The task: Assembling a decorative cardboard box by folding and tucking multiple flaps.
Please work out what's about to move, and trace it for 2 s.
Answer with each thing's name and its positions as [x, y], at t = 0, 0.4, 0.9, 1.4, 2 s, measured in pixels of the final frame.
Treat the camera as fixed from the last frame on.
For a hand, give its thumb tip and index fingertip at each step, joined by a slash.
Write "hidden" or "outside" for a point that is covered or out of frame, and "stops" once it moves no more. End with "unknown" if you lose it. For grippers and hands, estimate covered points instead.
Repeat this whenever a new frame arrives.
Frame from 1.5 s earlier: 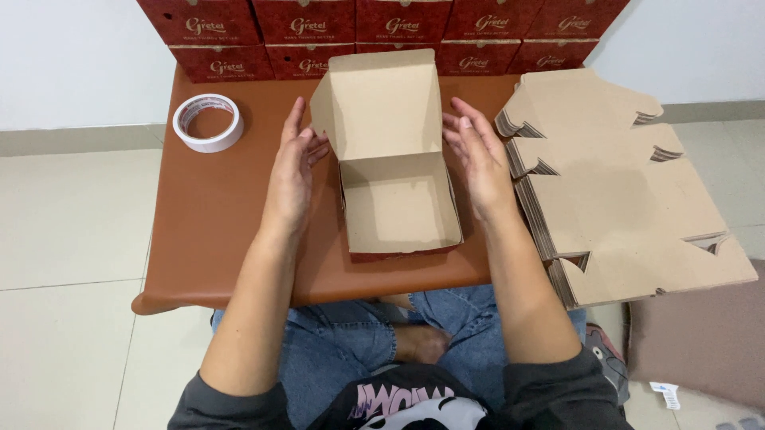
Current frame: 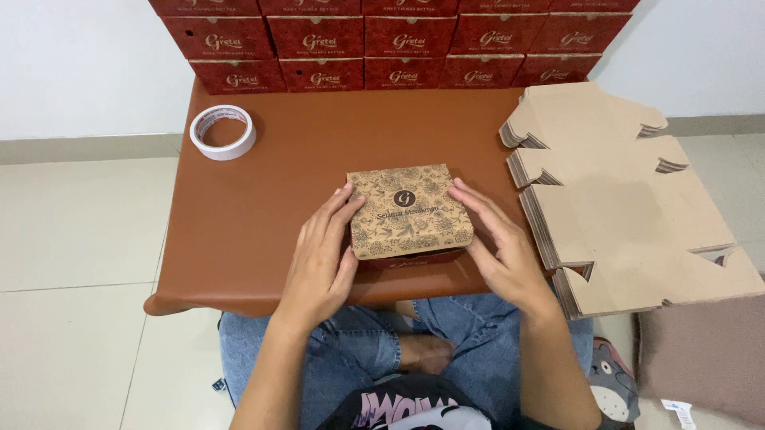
left hand: [350, 250]/[364, 198] [370, 257]/[376, 219] [372, 255]/[373, 223] [373, 254]/[380, 226] [367, 253]/[364, 209]
right hand: [464, 234]/[448, 192] [459, 252]/[450, 213] [456, 250]/[443, 231] [457, 244]/[444, 225] [451, 247]/[447, 221]

